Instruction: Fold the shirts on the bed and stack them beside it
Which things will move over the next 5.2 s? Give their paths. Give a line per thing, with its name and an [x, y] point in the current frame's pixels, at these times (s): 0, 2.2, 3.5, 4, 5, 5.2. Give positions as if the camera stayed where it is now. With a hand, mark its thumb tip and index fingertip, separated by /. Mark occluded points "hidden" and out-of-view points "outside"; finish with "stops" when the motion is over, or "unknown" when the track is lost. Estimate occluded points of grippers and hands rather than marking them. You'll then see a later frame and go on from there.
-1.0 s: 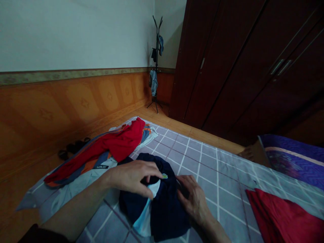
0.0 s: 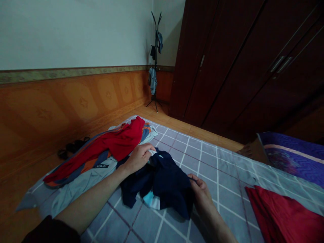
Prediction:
navy blue polo shirt: [159, 181] [186, 183] [172, 193] [165, 210] [176, 176] [177, 170]
left hand: [148, 152]/[156, 153] [118, 96]/[124, 94] [129, 192]/[129, 199] [109, 232]/[114, 234] [160, 133]/[158, 131] [159, 132]/[157, 131]
right hand: [184, 178]/[182, 181] outside outside outside [212, 150]/[215, 152] [216, 149]/[215, 151]

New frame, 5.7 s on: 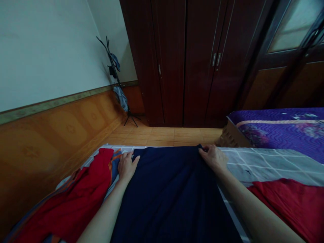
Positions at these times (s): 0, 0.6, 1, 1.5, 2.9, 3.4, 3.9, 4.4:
left hand: [137, 156]/[134, 153] [138, 154]/[134, 155] [135, 150]/[134, 151] [135, 156]/[135, 155] [133, 151]/[134, 153] [138, 149]/[136, 143] [153, 160]/[150, 149] [155, 207]/[157, 181]
right hand: [201, 149]/[203, 150] [205, 148]/[205, 150] [205, 148]/[206, 151] [202, 149]/[204, 150] [203, 149]/[204, 150] [203, 149]/[205, 146] [187, 155]/[190, 146] [187, 154]/[189, 146]

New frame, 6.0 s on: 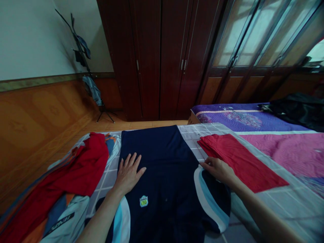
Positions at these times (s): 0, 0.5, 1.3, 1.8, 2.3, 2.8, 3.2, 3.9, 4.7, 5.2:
left hand: [144, 168]/[140, 156] [143, 168]/[140, 156] [216, 235]/[223, 233] outside/[218, 240] outside [195, 213]/[197, 217] [192, 205]/[195, 209] [202, 218]/[204, 217] outside [110, 192]/[107, 194]
right hand: [202, 162]/[205, 165] [217, 178]/[217, 181] [230, 195]/[228, 190] [235, 193]/[230, 186] [214, 213]/[200, 204] [229, 228]/[227, 233] [226, 228]/[215, 213] [207, 191]/[199, 182] [185, 192]/[182, 171] outside/[136, 221]

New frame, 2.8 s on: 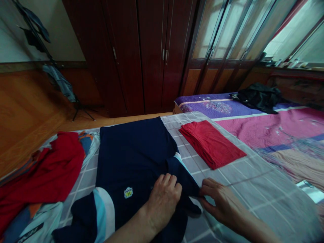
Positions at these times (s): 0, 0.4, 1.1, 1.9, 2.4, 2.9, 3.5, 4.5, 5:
navy blue polo shirt: [138, 174] [138, 174] [138, 174] [142, 172] [148, 169] [149, 164] stops
left hand: [175, 192]/[177, 194] [172, 185]/[175, 189] [181, 194]/[183, 193] [210, 231]/[200, 220] [87, 191]/[84, 193] [77, 200]/[75, 201] [84, 206]/[87, 196] [73, 210]/[78, 194] [85, 192]/[82, 199]
right hand: [203, 197]/[201, 202] [201, 197]/[193, 188] [186, 171]/[179, 165] [167, 175]/[164, 158] [134, 242]/[118, 212] outside/[101, 242] outside/[103, 241] outside outside/[106, 241]

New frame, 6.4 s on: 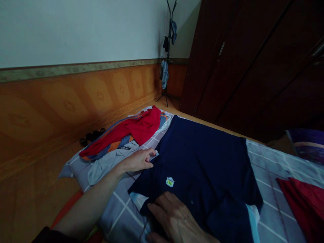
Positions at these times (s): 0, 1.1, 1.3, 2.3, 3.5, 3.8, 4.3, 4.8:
navy blue polo shirt: [200, 177] [194, 177] [193, 177] [193, 172] [197, 163] [202, 165] [194, 166] [193, 164]
left hand: [151, 166]/[155, 158] [161, 140]/[161, 140] [161, 137]/[161, 137] [191, 125]/[190, 123] [256, 143]/[253, 139] [239, 133]/[239, 130] [180, 116]/[178, 114] [184, 117]/[181, 113]
right hand: [153, 241]/[149, 218] [214, 157]/[215, 151] [216, 157]/[217, 151] [218, 157]/[218, 151] [223, 159]/[227, 150] [220, 156]/[228, 151] stops

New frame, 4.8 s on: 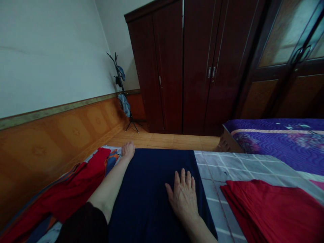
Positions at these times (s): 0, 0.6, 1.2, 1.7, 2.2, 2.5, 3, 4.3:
navy blue polo shirt: [157, 202] [154, 235] [154, 235] outside outside outside outside [151, 238]
left hand: [137, 147]/[134, 144] [137, 160]/[137, 150] outside/[119, 208] outside outside outside outside outside
right hand: [169, 185]/[177, 172] [168, 184]/[177, 172] [158, 190]/[166, 175] [141, 213]/[148, 190] stops

